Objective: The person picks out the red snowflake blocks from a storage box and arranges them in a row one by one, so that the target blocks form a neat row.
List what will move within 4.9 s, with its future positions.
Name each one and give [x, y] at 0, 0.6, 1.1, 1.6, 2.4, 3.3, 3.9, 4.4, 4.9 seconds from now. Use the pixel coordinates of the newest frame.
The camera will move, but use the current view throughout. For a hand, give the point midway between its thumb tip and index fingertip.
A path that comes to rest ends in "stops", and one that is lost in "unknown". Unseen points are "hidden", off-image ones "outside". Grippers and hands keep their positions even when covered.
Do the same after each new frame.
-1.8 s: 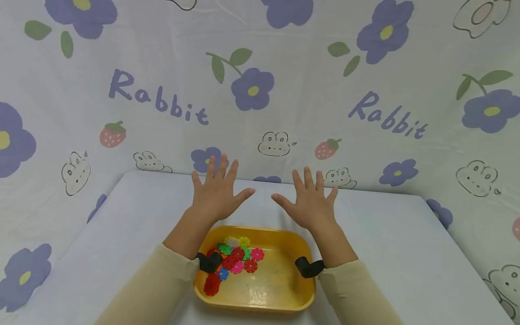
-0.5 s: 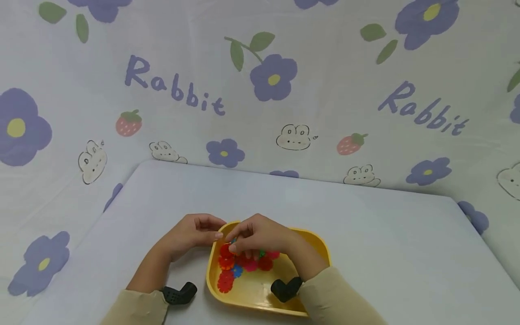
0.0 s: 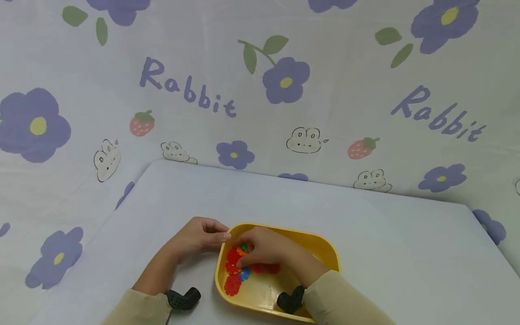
red snowflake block: [234, 256] [234, 257] [233, 252] [235, 255] [248, 239] [350, 193] [336, 214] stops
right hand: [242, 248] [240, 249] [239, 243] [240, 242] [251, 235] [343, 189] [332, 208] stops

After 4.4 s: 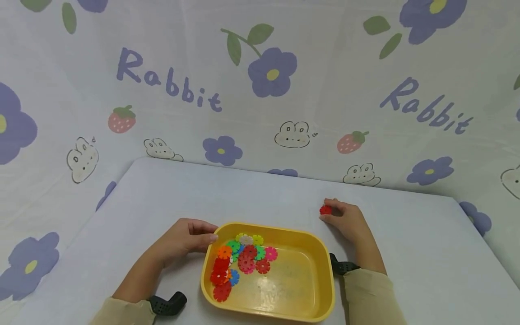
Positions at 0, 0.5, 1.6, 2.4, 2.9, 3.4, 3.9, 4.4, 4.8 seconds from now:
red snowflake block: [222, 265] [222, 265] [222, 265] [222, 265] [222, 265] [225, 257] [224, 262] [223, 264] [225, 245]
right hand: [321, 204] [321, 204] [338, 176] [230, 245] [228, 253] [225, 251] [227, 257] [227, 257] [228, 237]

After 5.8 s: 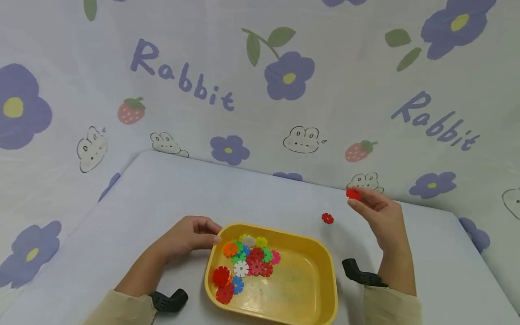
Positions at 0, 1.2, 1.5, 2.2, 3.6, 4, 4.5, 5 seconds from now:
red snowflake block: [353, 194] [340, 220] [340, 220] hidden [340, 221] stops
right hand: [347, 191] [335, 213] [336, 213] unknown

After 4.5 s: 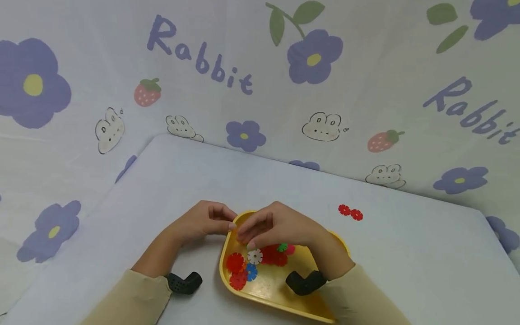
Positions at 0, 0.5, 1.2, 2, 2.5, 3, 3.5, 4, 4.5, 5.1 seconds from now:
red snowflake block: [236, 263] [236, 263] [236, 263] [238, 262] [242, 252] [288, 213] [359, 189] [374, 200] [378, 205] [379, 208]
right hand: [250, 233] [246, 247] [245, 253] [246, 249] [247, 243] [288, 211] [353, 186] [366, 191] [371, 196] [371, 201]

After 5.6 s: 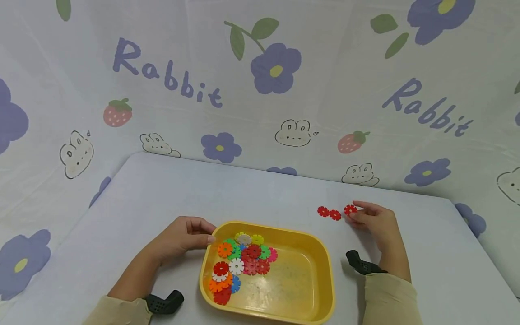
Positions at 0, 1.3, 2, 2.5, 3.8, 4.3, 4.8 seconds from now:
right hand: [348, 203] [346, 205] [349, 200] [310, 187] [227, 260] [229, 263] [229, 266]

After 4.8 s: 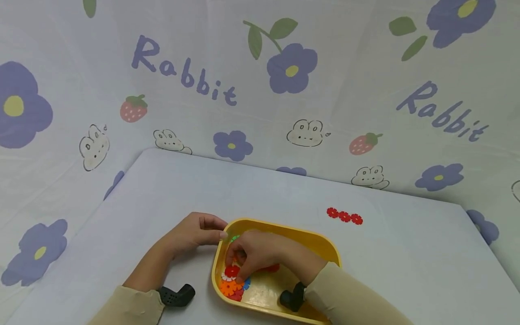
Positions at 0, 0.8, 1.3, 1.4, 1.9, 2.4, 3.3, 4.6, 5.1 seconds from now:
red snowflake block: [232, 271] [232, 262] [234, 256] [234, 256] [236, 253] [233, 270] [235, 262] [237, 256] [265, 220]
right hand: [240, 262] [238, 259] [239, 253] [237, 251] [238, 249] [241, 252] [243, 255] [239, 253] [265, 220]

